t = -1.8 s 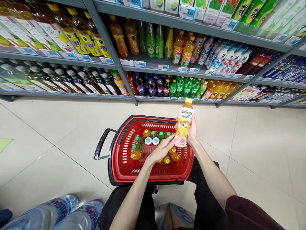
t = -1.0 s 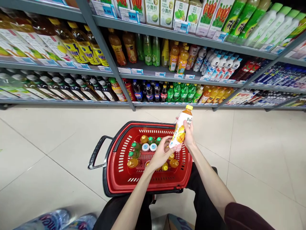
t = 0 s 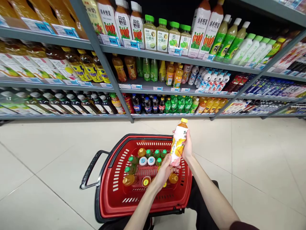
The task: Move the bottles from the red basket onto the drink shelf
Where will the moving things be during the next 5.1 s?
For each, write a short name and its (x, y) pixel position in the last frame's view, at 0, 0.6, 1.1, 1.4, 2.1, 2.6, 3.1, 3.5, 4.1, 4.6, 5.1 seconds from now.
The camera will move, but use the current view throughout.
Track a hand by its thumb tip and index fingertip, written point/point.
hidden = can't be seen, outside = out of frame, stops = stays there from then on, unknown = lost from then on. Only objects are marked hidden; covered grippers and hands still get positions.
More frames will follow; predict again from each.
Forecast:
Tropicana juice bottle with yellow cap: (178, 142) (178, 143) (179, 144) (181, 147) (182, 149) (169, 150) (166, 157) (161, 158) (163, 163) stops
left hand: (171, 155)/(175, 156) (168, 153)/(173, 152) (175, 161)/(171, 150) (178, 169)/(176, 152) (175, 161)/(179, 152) (182, 168)/(170, 150) (174, 159)/(178, 158) (180, 165)/(171, 162) (177, 161)/(177, 157) (180, 164)/(175, 158) (179, 164)/(177, 158)
right hand: (188, 130)/(177, 131) (185, 130)/(179, 129) (181, 130)/(181, 129) (191, 129)/(181, 128) (198, 128)/(181, 128) (171, 137)/(176, 130) (181, 130)/(174, 132) (172, 133)/(170, 135) (173, 134)/(171, 136) (165, 143)/(169, 138) (173, 137)/(171, 134)

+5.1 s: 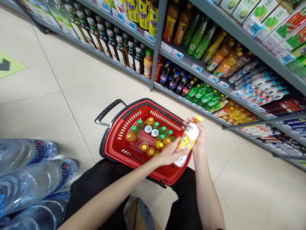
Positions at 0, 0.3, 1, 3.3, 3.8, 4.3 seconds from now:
Tropicana juice bottle with yellow cap: (188, 141) (184, 139) (182, 131) (232, 74) stops
left hand: (190, 150)/(187, 144) (186, 149)/(180, 140) (178, 141)/(174, 132) unknown
right hand: (196, 123)/(192, 119) (186, 122)/(190, 121) (176, 131)/(183, 124) (219, 92)/(226, 89) (163, 157)/(160, 151) (160, 158)/(155, 154)

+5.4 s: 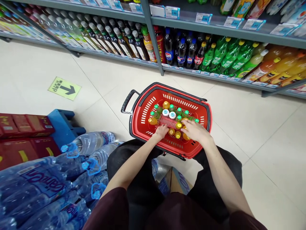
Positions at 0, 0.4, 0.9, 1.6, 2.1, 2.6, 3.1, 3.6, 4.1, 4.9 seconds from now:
Tropicana juice bottle with yellow cap: (164, 130) (165, 124) (168, 111) (185, 102) stops
left hand: (167, 135)/(170, 130) (165, 121)/(168, 121) (154, 103)/(154, 95) (181, 103)/(184, 94) (185, 102)/(188, 95) (183, 101)/(190, 97) stops
right hand: (182, 128)/(181, 122) (180, 132)/(177, 117) (169, 124)/(171, 116) (189, 104)/(181, 104) (192, 105)/(186, 110) stops

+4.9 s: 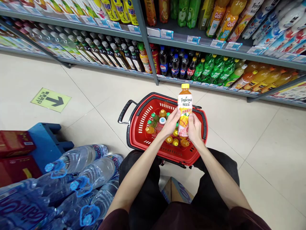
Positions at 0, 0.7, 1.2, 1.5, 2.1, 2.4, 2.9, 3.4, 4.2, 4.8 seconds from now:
Tropicana juice bottle with yellow cap: (185, 111) (185, 110) (187, 111) (186, 111) (187, 112) (192, 114) (204, 111) (199, 115) (204, 114) (204, 121)
left hand: (182, 110)/(188, 107) (182, 110)/(187, 107) (185, 113)/(185, 104) (185, 113)/(185, 103) (190, 118)/(183, 106) (190, 121)/(186, 110) (197, 131)/(192, 117) (199, 132)/(198, 126) (195, 126)/(193, 124) (203, 136)/(200, 127)
right hand: (191, 113)/(184, 117) (191, 113)/(185, 118) (190, 113)/(184, 114) (190, 112)/(184, 115) (188, 112)/(185, 109) (184, 115)/(191, 109) (212, 105)/(202, 107) (213, 106)/(194, 109) (207, 105)/(205, 105) (213, 106)/(211, 105)

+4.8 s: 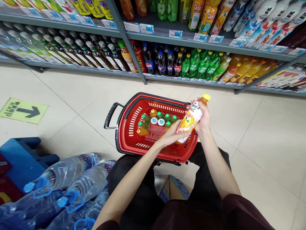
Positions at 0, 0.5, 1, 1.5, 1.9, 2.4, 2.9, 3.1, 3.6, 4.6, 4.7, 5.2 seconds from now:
Tropicana juice bottle with yellow cap: (192, 118) (186, 122) (186, 122) (187, 121) (190, 118) (188, 123) (195, 129) (193, 124) (189, 120) (185, 125) (185, 125) (228, 24)
left hand: (192, 133)/(189, 124) (195, 135)/(193, 128) (194, 134)/(193, 129) (191, 132)/(187, 125) (186, 131)/(182, 118) (188, 140)/(187, 127) (189, 140)/(197, 139) (193, 139)/(190, 130) (185, 135)/(183, 122) (181, 140)/(185, 131) (180, 139)/(185, 129) (174, 127)/(180, 124)
right hand: (199, 102)/(198, 101) (195, 100)/(185, 104) (195, 101)/(186, 103) (190, 102)/(187, 105) (200, 101)/(197, 104) (197, 104)/(194, 106) (202, 107)/(198, 113) (195, 107)/(194, 111) (189, 103)/(189, 107) (194, 113)/(195, 113) (195, 114)/(196, 112) (243, 31)/(246, 37)

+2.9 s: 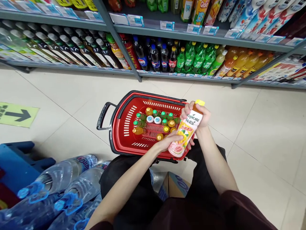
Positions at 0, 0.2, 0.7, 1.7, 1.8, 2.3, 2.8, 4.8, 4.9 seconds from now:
Tropicana juice bottle with yellow cap: (187, 128) (186, 123) (182, 119) (178, 124) (178, 124) outside outside outside outside
left hand: (183, 139)/(192, 137) (188, 137)/(185, 128) (181, 133)/(178, 120) (176, 139)/(180, 129) (175, 137)/(180, 127) (169, 125)/(175, 122) (165, 127)/(169, 124) unknown
right hand: (195, 104)/(192, 111) (188, 104)/(188, 108) (182, 100)/(183, 104) (187, 110)/(190, 110) (188, 112)/(190, 110) (237, 19)/(241, 26) outside (211, 16)/(220, 7) (210, 19)/(223, 8)

